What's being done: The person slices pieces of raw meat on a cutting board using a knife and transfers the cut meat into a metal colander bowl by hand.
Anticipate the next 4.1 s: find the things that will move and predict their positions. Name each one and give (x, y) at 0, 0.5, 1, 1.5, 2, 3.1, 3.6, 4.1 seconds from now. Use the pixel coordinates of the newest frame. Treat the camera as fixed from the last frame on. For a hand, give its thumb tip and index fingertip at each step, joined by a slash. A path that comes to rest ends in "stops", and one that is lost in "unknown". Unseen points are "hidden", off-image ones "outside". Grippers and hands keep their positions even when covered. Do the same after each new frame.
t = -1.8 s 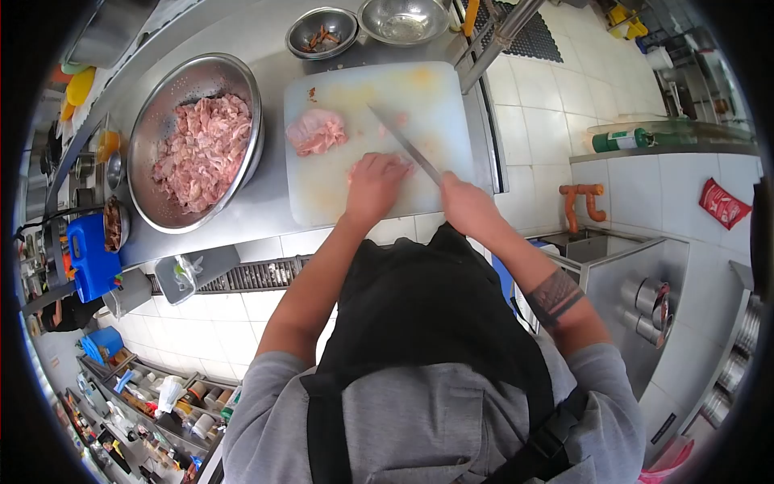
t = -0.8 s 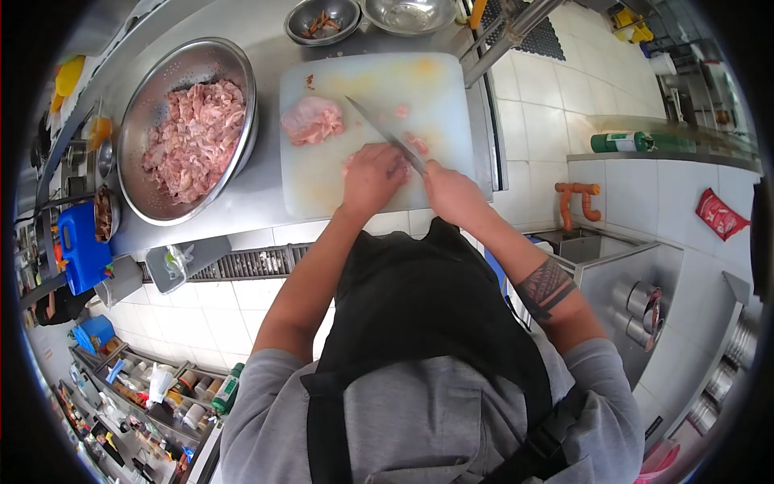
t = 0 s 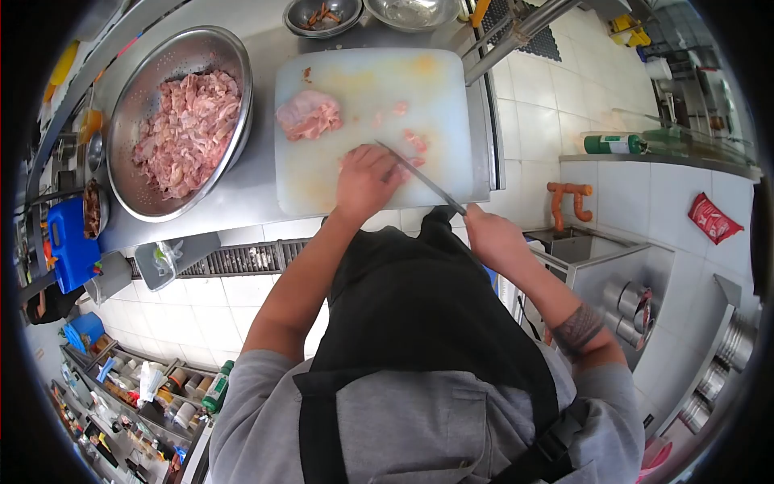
yellow-handled knife: (440, 192) (419, 159) (420, 188) (433, 173) (423, 199) (382, 166) (429, 194) (418, 189)
small portion of raw meat: (389, 167) (386, 173) (380, 170) (368, 166) (372, 167) (365, 168) (362, 171) (356, 170)
left hand: (396, 171)/(394, 163) (385, 176)/(382, 166) (395, 175)/(393, 168) (371, 177)/(367, 168) (380, 174)/(378, 162) (370, 171)/(368, 158) (365, 173)/(361, 159) (357, 177)/(343, 161)
right hand: (469, 221)/(473, 220) (443, 187)/(451, 187) (447, 216)/(451, 214) (460, 198)/(468, 196) (448, 228)/(455, 226) (411, 196)/(411, 191) (458, 226)/(464, 223) (435, 217)/(443, 214)

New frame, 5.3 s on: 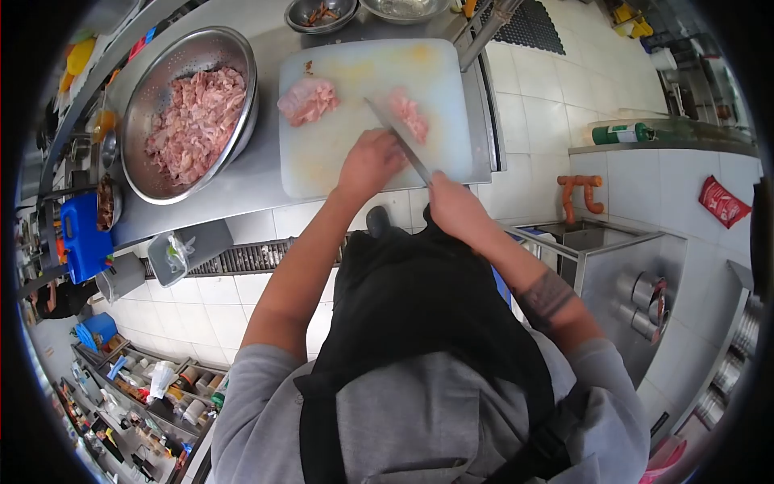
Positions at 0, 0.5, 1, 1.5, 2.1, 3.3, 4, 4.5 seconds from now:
yellow-handled knife: (415, 160) (437, 170) (396, 142) (426, 180) (417, 172) (387, 151) (380, 147) (442, 138)
small portion of raw meat: (397, 152) (394, 154) (396, 154) (390, 154) (387, 158) (378, 157) (407, 121) (418, 125)
left hand: (399, 158)/(398, 142) (390, 154)/(386, 138) (394, 161)/(390, 144) (390, 160)/(386, 147) (391, 162)/(383, 149) (376, 168)/(372, 159) (376, 170)/(377, 161) (437, 143)/(404, 99)
right hand: (438, 191)/(440, 190) (461, 202)/(468, 201) (424, 168)/(425, 166) (450, 207)/(455, 205) (448, 199)/(451, 197) (413, 174)/(413, 165) (406, 169)/(405, 157) (464, 168)/(472, 151)

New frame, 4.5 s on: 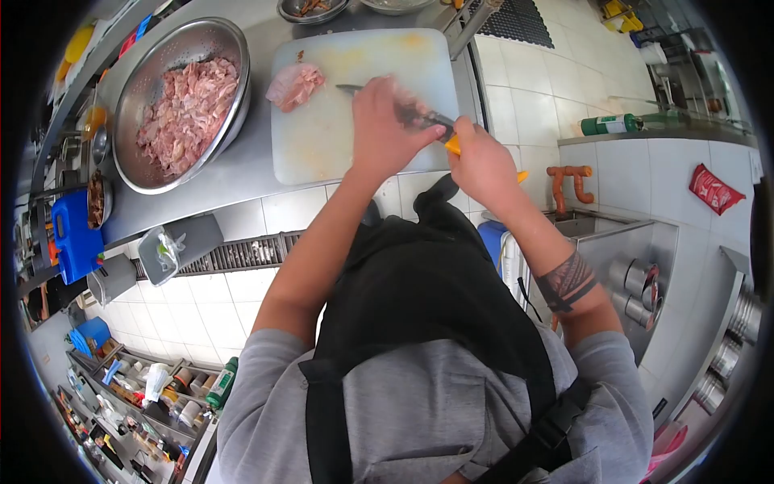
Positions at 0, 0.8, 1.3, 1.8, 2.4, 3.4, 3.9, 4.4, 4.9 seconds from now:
yellow-handled knife: (433, 121) (430, 131) (399, 168) (274, 141) (474, 164) (446, 160) (457, 156) (478, 154) (459, 153)
small portion of raw meat: (409, 109) (386, 126) (393, 121) (174, 101) hidden hidden hidden hidden hidden
large chunk of raw meat: (295, 86) (295, 86) (295, 86) (295, 86) (306, 74) (387, 126) (394, 129) (385, 108) (389, 109)
left hand: (429, 125)/(395, 83) (355, 93)/(343, 80) (405, 116)/(390, 95) (174, 89)/(160, 85) (311, 67)/(312, 72) (384, 135)/(373, 134) (388, 122)/(392, 103) (377, 100)/(371, 92) (390, 154)/(404, 142)
right hand: (455, 150)/(463, 133) (459, 149)/(454, 142) (399, 175)/(397, 187) (289, 161)/(294, 177) (474, 185)/(466, 196) (462, 182)/(461, 195) (473, 177)/(472, 187) (489, 177)/(485, 191) (472, 176)/(473, 191)

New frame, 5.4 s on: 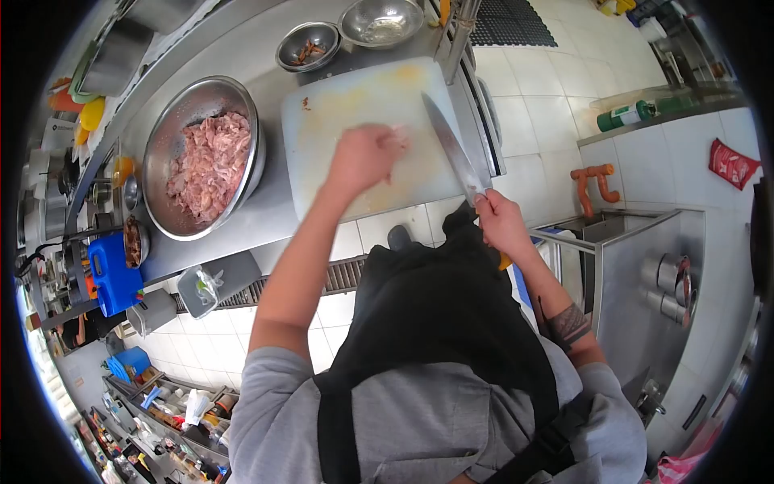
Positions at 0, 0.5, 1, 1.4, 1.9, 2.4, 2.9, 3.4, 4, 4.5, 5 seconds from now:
yellow-handled knife: (466, 173) (451, 187) (437, 187) (416, 199) (385, 172) (440, 213) (414, 168) (408, 178) (460, 179) (483, 182) (480, 179)
large chunk of raw meat: (389, 148) (390, 165) (383, 166) (377, 168) (367, 163) (346, 170) (329, 169) (328, 169) (325, 175) stops
pale pink cut of raw meat: hidden hidden hidden hidden hidden (367, 150) (382, 134) (391, 126) (391, 126) (394, 120) (395, 142)
left hand: (398, 143)/(393, 144) (379, 168)/(380, 153) (375, 165)/(374, 152) (368, 173)/(367, 160) (354, 170)/(353, 157) (322, 171)/(322, 160) (349, 188)/(349, 178) (340, 194)/(339, 189) (370, 147)/(364, 141) (400, 122)/(392, 117) (386, 131)/(404, 126)
right hand: (477, 198)/(481, 212) (470, 209)/(476, 219) (459, 207)/(468, 211) (440, 226)/(449, 226) (413, 199)/(415, 194) (464, 236)/(475, 237) (434, 193)/(440, 190) (428, 195)/(437, 197) (473, 201)/(479, 204) (496, 209)/(502, 214) (492, 201)/(498, 207)

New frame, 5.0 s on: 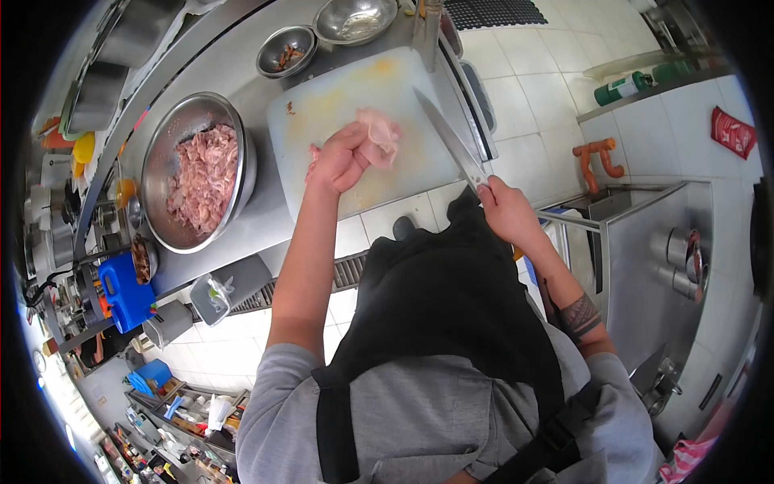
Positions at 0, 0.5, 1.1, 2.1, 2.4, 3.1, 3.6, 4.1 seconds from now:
yellow-handled knife: (468, 166) (469, 169) (455, 181) (440, 176) (409, 135) (417, 167) (440, 166) (439, 183)
pale pink cut of raw meat: (376, 137) (389, 142) (384, 143) (380, 147) (370, 146) (372, 148) (382, 157) (384, 159)
left hand: (366, 127)/(385, 120) (398, 164)/(406, 137) (410, 152)/(410, 145) (407, 156)/(404, 149) (400, 162)/(403, 150) (395, 157)/(393, 152) (383, 168)/(381, 163) (389, 163)/(385, 156)
right hand: (482, 187)/(489, 193) (482, 191)/(491, 198) (479, 209)/(484, 206) (464, 206)/(464, 198) (429, 152)/(436, 153) (441, 190)/(445, 190) (455, 189)/(465, 190) (458, 203)/(469, 205)

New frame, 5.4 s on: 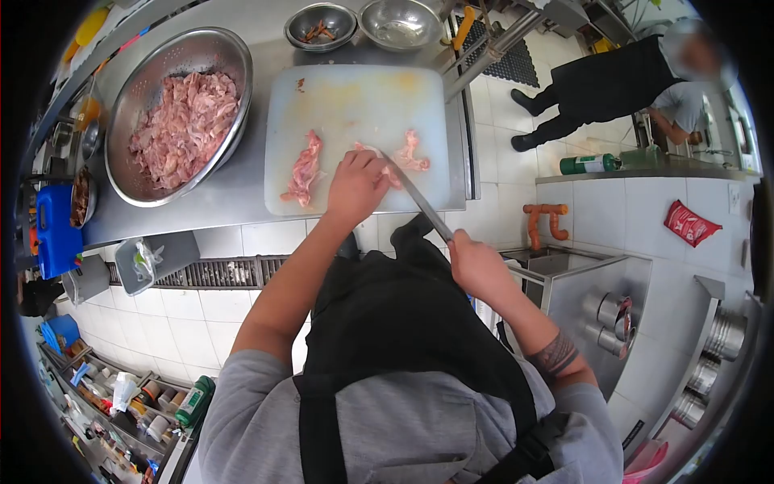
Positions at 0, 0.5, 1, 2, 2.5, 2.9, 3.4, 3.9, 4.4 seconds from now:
yellow-handled knife: (433, 218) (407, 188) (423, 173) (431, 178) (417, 182) (408, 179) (385, 193) (415, 194) (397, 212)
pale pink cut of raw meat: (385, 167) (376, 164) (373, 169) (349, 182) (350, 185) (348, 184) (345, 185) (367, 177) (366, 188)
left hand: (384, 178)/(386, 168) (389, 179)/(388, 173) (372, 180)/(371, 171) (350, 187)/(348, 183) (349, 188)/(347, 183) (348, 189)/(347, 184) (342, 193)/(340, 178) (371, 182)/(370, 170) (369, 184)/(371, 175)
right hand: (453, 245)/(461, 247) (420, 210)/(428, 212) (442, 197)/(447, 193) (439, 212)/(446, 214) (430, 204)/(437, 206) (429, 207)/(434, 207) (409, 223)/(409, 219) (431, 221)/(440, 223) (416, 242)/(419, 239)

